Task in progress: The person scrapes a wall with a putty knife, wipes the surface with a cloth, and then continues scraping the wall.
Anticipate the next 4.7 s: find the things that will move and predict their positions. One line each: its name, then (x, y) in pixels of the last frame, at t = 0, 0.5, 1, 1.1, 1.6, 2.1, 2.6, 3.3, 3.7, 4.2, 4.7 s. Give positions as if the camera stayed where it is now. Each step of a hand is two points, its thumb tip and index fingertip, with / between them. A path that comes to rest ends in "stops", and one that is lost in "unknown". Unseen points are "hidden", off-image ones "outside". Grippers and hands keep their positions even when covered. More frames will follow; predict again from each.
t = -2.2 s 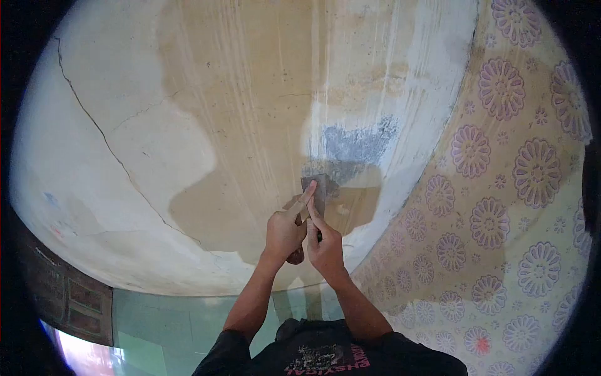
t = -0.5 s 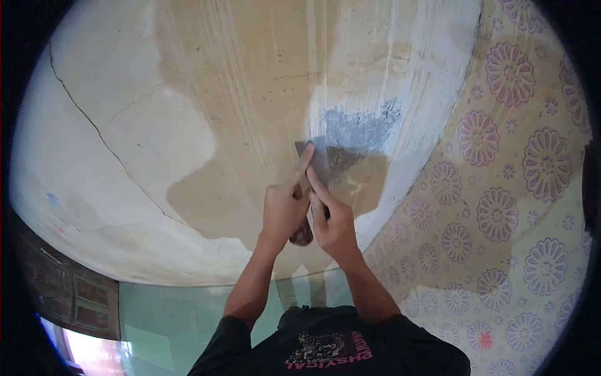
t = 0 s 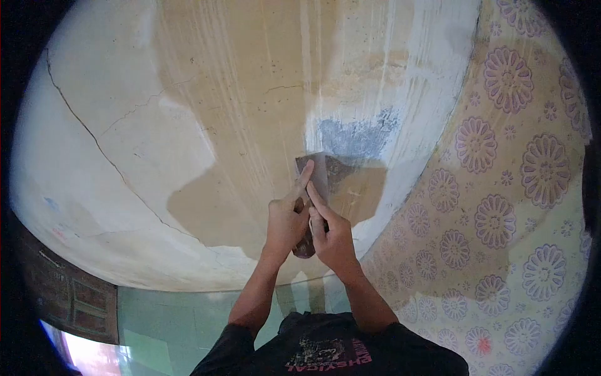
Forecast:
putty knife with brown wooden handle: (302, 205) (300, 210) (300, 212) (298, 205) (299, 207) (298, 198) (296, 189) (297, 195) (296, 198) (298, 193) (300, 203)
putty knife with green and black handle: (319, 199) (316, 205) (316, 207) (314, 201) (315, 202) (314, 195) (314, 183) (315, 188) (314, 194) (316, 186) (317, 198)
left hand: (309, 205)/(307, 167) (304, 210)/(307, 172) (303, 212)/(307, 173) (301, 206)/(305, 168) (304, 204)/(307, 172) (303, 198)/(307, 162) (302, 185)/(304, 146) (305, 191)/(304, 154) (303, 195)/(305, 158) (303, 186)/(306, 149) (307, 201)/(309, 166)
right hand: (312, 211)/(312, 183) (309, 220)/(308, 192) (308, 218)/(309, 191) (306, 213)/(306, 186) (308, 215)/(306, 189) (307, 205)/(306, 179) (304, 195)/(305, 165) (306, 201)/(307, 172) (304, 205)/(305, 176) (307, 198)/(309, 169) (309, 208)/(310, 179)

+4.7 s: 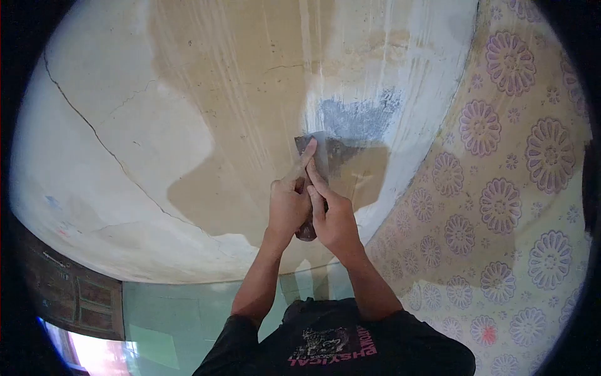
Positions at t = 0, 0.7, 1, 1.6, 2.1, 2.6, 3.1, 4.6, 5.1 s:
putty knife with brown wooden handle: (302, 186) (297, 187) (298, 190) (297, 192) (297, 185) (296, 184) (298, 194) (296, 269) (274, 281)
putty knife with green and black handle: (319, 180) (315, 183) (314, 186) (313, 188) (314, 181) (315, 180) (315, 189) (323, 283) (327, 293)
left hand: (309, 184)/(310, 149) (303, 181)/(312, 146) (303, 185)/(310, 149) (301, 189)/(309, 153) (302, 178)/(308, 145) (302, 183)/(308, 146) (302, 188)/(307, 156) (309, 277)/(319, 264) (275, 266)/(281, 264)
right hand: (311, 191)/(312, 161) (305, 195)/(305, 168) (306, 198)/(305, 173) (304, 198)/(305, 172) (304, 190)/(305, 164) (304, 192)/(304, 168) (305, 199)/(304, 176) (317, 293)/(318, 281) (322, 294)/(318, 299)

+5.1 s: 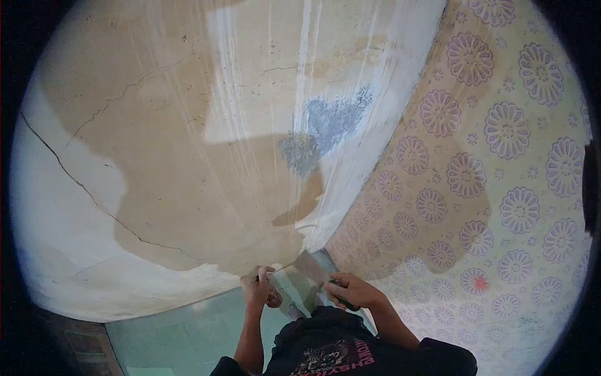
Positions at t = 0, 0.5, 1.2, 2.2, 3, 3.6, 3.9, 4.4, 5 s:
putty knife with brown wooden handle: (269, 287) (299, 270) (295, 231) (296, 225) (292, 218) (296, 223) (293, 218) (292, 214) (296, 218)
putty knife with green and black handle: (329, 283) (308, 262) (301, 215) (301, 212) (302, 206) (303, 218) (304, 214) stops
left hand: (266, 271)/(270, 268) (303, 250)/(302, 253) (300, 211)/(306, 218) (297, 202)/(307, 213) (296, 196)/(299, 208) (296, 201)/(297, 211) (295, 195)/(296, 198) (290, 187)/(293, 193) (293, 192)/(295, 197)
right hand: (326, 285)/(322, 291) (311, 270)/(307, 274) (304, 222)/(296, 225) (306, 218)/(299, 224) (305, 212)/(298, 209) (307, 209)/(297, 217) (302, 195)/(294, 210) (298, 186)/(293, 198) (300, 189)/(295, 202)

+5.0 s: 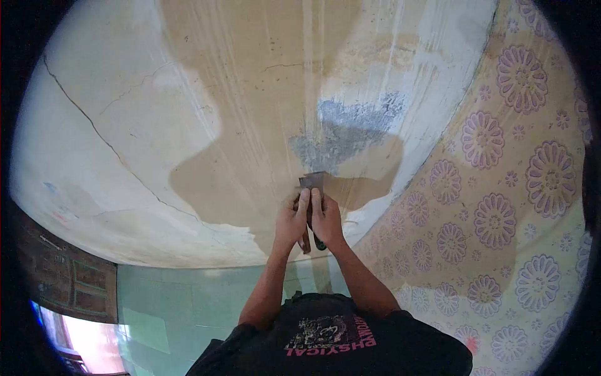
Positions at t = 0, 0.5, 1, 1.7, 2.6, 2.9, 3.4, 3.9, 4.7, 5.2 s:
putty knife with brown wooden handle: (303, 217) (302, 215) (300, 212) (299, 216) (299, 214) (300, 211) (301, 214) (300, 214) (295, 206) (294, 208)
putty knife with green and black handle: (316, 212) (313, 210) (312, 209) (310, 215) (310, 211) (311, 208) (312, 211) (311, 212) (307, 203) (307, 204)
left hand: (305, 191)/(309, 196) (306, 188)/(307, 194) (305, 188)/(305, 193) (302, 192)/(303, 196) (303, 187)/(304, 194) (304, 186)/(304, 193) (304, 186)/(306, 195) (302, 187)/(303, 192) (297, 179)/(299, 187) (297, 177)/(298, 183)
right hand: (313, 189)/(309, 201) (311, 187)/(308, 196) (310, 186)/(307, 197) (306, 192)/(306, 200) (307, 188)/(306, 199) (309, 187)/(307, 197) (310, 187)/(308, 195) (307, 188)/(305, 196) (301, 182)/(301, 188) (301, 180)/(302, 187)

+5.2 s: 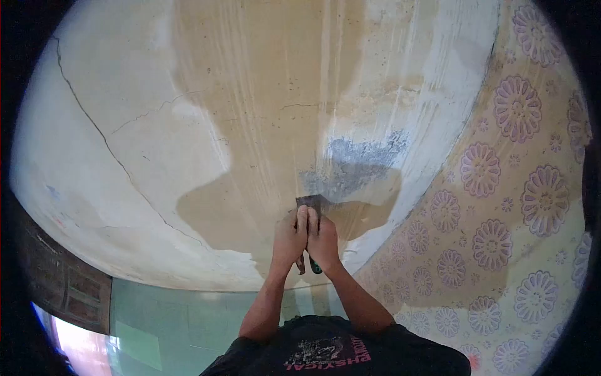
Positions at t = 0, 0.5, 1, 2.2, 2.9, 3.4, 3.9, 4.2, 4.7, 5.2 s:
putty knife with brown wooden handle: (300, 238) (299, 229) (300, 239) (310, 263) (306, 271) (305, 258) stops
putty knife with green and black handle: (313, 235) (312, 226) (310, 235) (319, 249) (319, 247) (314, 234) (315, 241) stops
left hand: (304, 208)/(305, 214) (303, 200)/(303, 206) (304, 211)/(305, 217) (307, 239)/(324, 241) (321, 254)/(323, 248) (315, 238)/(323, 240) (318, 241)/(322, 245) stops
right hand: (308, 212)/(308, 218) (307, 205)/(306, 211) (309, 215)/(307, 219) (319, 271)/(324, 248) (327, 253)/(319, 255) (319, 248)/(317, 241) (319, 250)/(318, 247) (320, 250)/(317, 246) (317, 255)/(316, 252) (318, 255)/(316, 250)

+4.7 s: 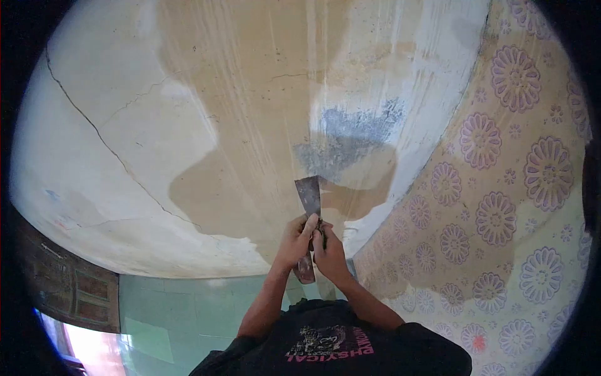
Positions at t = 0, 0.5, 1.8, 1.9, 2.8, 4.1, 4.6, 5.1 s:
putty knife with brown wooden handle: (304, 243) (307, 240) (294, 260) (294, 260) (303, 236) (313, 220) (310, 222) (306, 215)
putty knife with green and black handle: (315, 218) (316, 216) (314, 246) (316, 247) (319, 228) (324, 214) (321, 218) (318, 210)
left hand: (315, 216)/(325, 226) (315, 217)/(325, 224) (299, 236)/(297, 244) (300, 236)/(298, 245) (309, 203)/(313, 210) (312, 189)/(318, 194) (309, 192)/(313, 203) (308, 184)/(310, 192)
right hand: (317, 232)/(316, 229) (318, 232)/(316, 226) (317, 262)/(319, 254) (319, 262)/(320, 256) (320, 242)/(328, 215) (325, 223)/(335, 197) (321, 227)/(331, 201) (319, 222)/(328, 196)

